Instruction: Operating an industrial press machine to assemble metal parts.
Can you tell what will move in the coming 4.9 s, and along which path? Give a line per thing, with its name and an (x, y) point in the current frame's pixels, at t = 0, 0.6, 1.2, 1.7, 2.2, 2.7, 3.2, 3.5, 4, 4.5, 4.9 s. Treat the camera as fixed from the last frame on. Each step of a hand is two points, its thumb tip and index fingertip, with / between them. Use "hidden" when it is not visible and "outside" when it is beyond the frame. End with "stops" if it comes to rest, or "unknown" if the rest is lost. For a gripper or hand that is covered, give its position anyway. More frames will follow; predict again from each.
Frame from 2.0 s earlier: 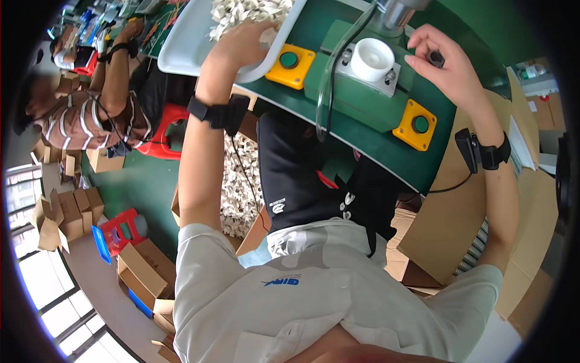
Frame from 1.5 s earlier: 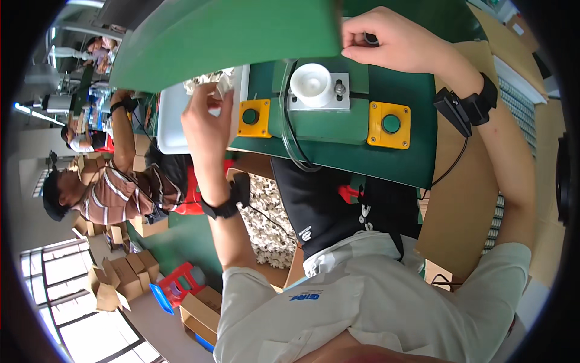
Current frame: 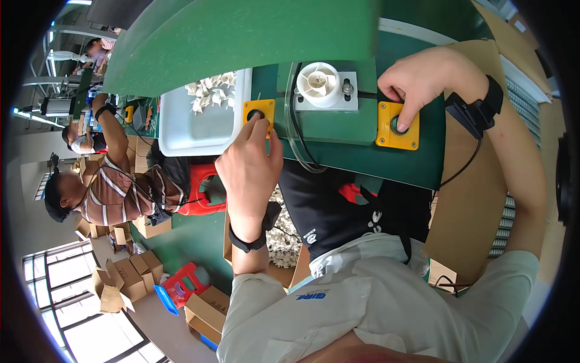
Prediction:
white plastic impeller: (318, 83) (313, 66) hidden hidden hidden hidden hidden hidden hidden hidden hidden
white plastic impeller: hidden hidden hidden hidden (262, 90) (317, 75) (316, 77) (312, 74) (314, 74) (314, 69) (316, 76)
white plastic impeller: hidden hidden hidden hidden hidden (279, 77) (291, 87) (288, 85) (286, 87) (288, 81) (296, 85)
short stack of metal rings: hidden (388, 54) (309, 27) (387, 40) hidden hidden hidden hidden hidden hidden hidden
left hand: (268, 133)/(261, 126) (327, 51)/(292, 45) (222, 173)/(210, 167) (222, 102)/(215, 89) (280, 93)/(274, 79) (319, 79)/(305, 49) (320, 89)/(306, 63) (317, 85)/(308, 61) (310, 83)/(309, 57) (312, 78)/(308, 55) (321, 83)/(317, 63)
right hand: (403, 130)/(409, 100) (377, 93)/(380, 73) (293, 52)/(284, 34) (364, 57)/(368, 50) (360, 54)/(369, 49) (354, 55)/(368, 57) (349, 80)/(357, 77) (339, 68)/(330, 53) (331, 71)/(332, 66) (329, 69)/(334, 68) (338, 76)/(344, 75)

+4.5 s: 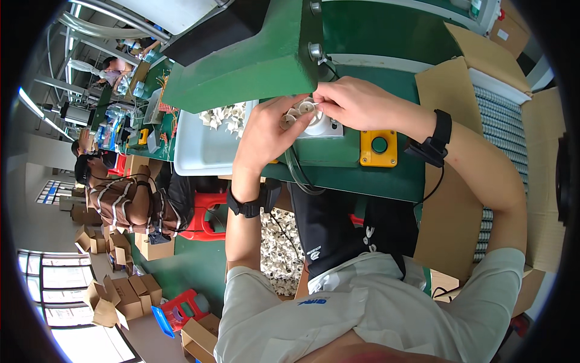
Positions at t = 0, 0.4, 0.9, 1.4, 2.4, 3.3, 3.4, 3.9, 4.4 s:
white plastic impeller: (289, 119) (296, 122) (261, 173) (254, 204) (247, 242) (298, 131) (307, 118) (315, 113) (315, 113)
short stack of metal rings: hidden hidden hidden hidden (313, 92) (356, 90) (352, 98) hidden hidden
left hand: (308, 117)/(305, 97) (315, 120)/(313, 104) (270, 164)/(269, 148) (264, 168)/(267, 152) (261, 238)/(243, 229) (309, 134)/(295, 106) (315, 119)/(301, 94) (311, 127)/(294, 107) (274, 158)/(266, 156)
right hand: (321, 109)/(326, 107) (329, 114)/(334, 113) (376, 145)/(387, 128) (390, 151)/(399, 128) (290, 60)/(289, 96) (348, 37)/(335, 90) (343, 43)/(330, 96) (349, 80)/(358, 99) (390, 145)/(401, 125)

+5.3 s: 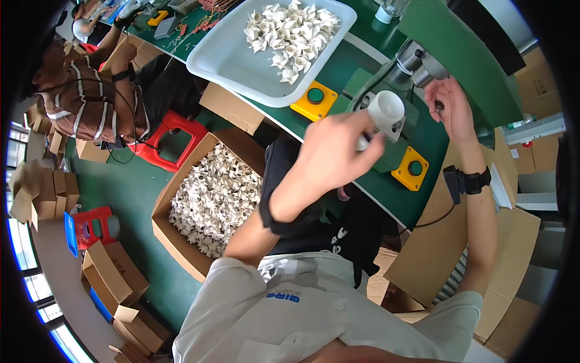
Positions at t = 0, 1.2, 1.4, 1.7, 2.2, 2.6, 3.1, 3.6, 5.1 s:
left hand: (374, 136)/(359, 132) (295, 170)/(282, 173) (290, 170)/(277, 173) (277, 170)/(265, 177) (280, 167)/(269, 171) (273, 167)/(261, 172) (269, 160)/(258, 168) stops
right hand: (445, 77)/(425, 89) (522, 247)/(522, 241) (499, 214)/(500, 210) (473, 181)/(480, 173) (464, 170)/(471, 159) (462, 175)/(469, 160) (463, 175)/(471, 158) (461, 177)/(470, 160) (459, 178)/(464, 165)

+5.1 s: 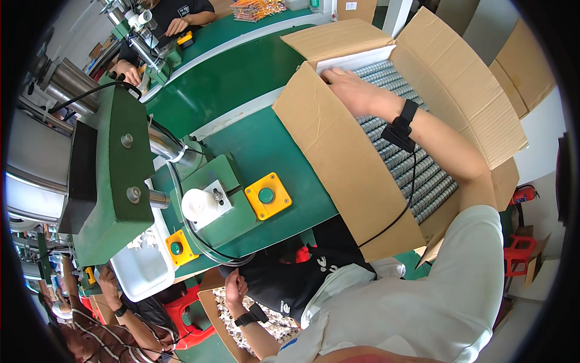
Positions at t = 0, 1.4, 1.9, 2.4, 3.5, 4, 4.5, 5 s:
long stack of metal rings: hidden hidden (355, 89) (352, 87) (350, 90) (354, 83) (343, 83) (252, 180)
right hand: (328, 107)/(319, 92) (354, 108)/(342, 95) (356, 95)/(350, 80) (355, 102)/(346, 78) (352, 103)/(348, 84) (350, 104)/(358, 92) (335, 69)/(337, 92) (236, 132)/(240, 188)

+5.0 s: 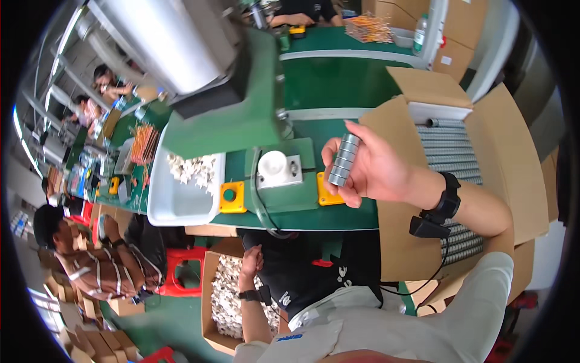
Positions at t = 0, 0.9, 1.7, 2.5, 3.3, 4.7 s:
white plastic impeller: hidden hidden (225, 167) (269, 163) (273, 163) (273, 165)
long stack of metal rings: (343, 161) (305, 156) (324, 137) (323, 136) (331, 152) (342, 156)
left hand: (258, 243)/(258, 253) (200, 192)/(197, 181) (235, 168)/(225, 161) (268, 150)/(266, 157) (274, 159)/(266, 157) (262, 180)/(245, 187)
right hand: (347, 120)/(331, 162) (310, 127)/(294, 148) (319, 112)/(304, 131) (315, 116)/(305, 131) (324, 164)/(331, 153) (339, 178)/(342, 161)

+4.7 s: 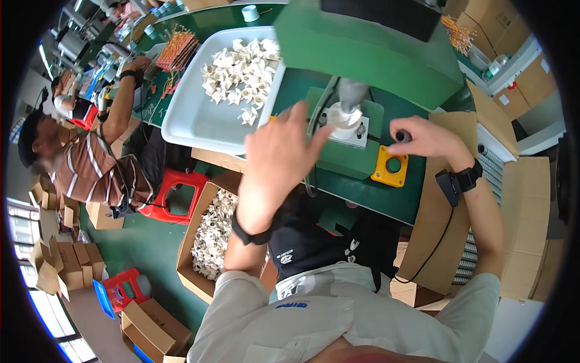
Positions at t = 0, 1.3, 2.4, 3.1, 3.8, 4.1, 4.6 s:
white plastic impeller: hidden (238, 95) (343, 116) (340, 118) (253, 193) hidden hidden
long stack of metal rings: (402, 137) (386, 120) hidden (398, 143) (360, 81) (358, 81) (391, 120)
left hand: (324, 127)/(301, 127) (252, 103)/(250, 94) (355, 118)/(346, 93) (286, 147)/(279, 144) (276, 176)/(265, 175) (226, 105)/(215, 85) (251, 118)/(255, 94)
right hand: (392, 157)/(399, 142) (376, 133)/(374, 124) (381, 117)/(384, 114) (392, 171)/(401, 147) (339, 100)/(350, 95) (343, 102)/(357, 101) (375, 126)/(382, 122)

